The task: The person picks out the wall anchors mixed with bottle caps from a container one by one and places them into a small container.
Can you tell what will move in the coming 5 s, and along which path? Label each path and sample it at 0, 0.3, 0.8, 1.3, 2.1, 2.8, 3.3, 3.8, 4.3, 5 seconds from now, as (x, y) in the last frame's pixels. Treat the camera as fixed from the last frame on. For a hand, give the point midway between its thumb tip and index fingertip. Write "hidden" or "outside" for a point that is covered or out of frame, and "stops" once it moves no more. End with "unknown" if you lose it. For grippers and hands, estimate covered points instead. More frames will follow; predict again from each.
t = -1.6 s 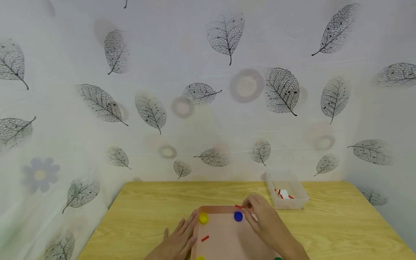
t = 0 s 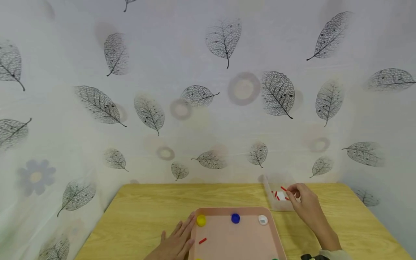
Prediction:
right hand: (288, 192) (286, 194) (285, 195) (285, 195) (283, 189) (264, 195) (244, 208) (225, 221) (212, 229) (206, 237)

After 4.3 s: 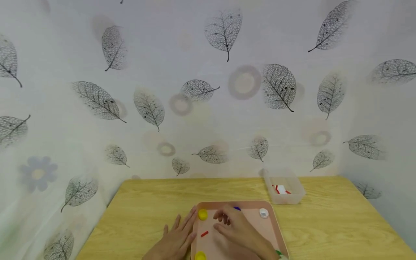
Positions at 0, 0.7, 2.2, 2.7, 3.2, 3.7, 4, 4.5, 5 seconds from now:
red wall anchor: (204, 234) (205, 233) (210, 225) (217, 218) (226, 211) (232, 207) (240, 200) (256, 189) (269, 182)
right hand: (214, 223) (207, 231) (213, 228) (219, 221) (229, 214) (235, 210) (243, 204) (259, 194) (274, 186)

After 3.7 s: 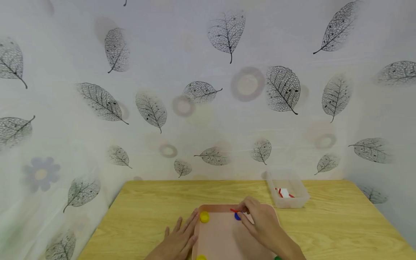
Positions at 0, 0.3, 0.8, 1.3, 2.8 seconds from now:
red wall anchor: (234, 210) (242, 204) (259, 193) (273, 186) (284, 188)
right hand: (237, 214) (245, 207) (262, 198) (277, 190) (287, 191)

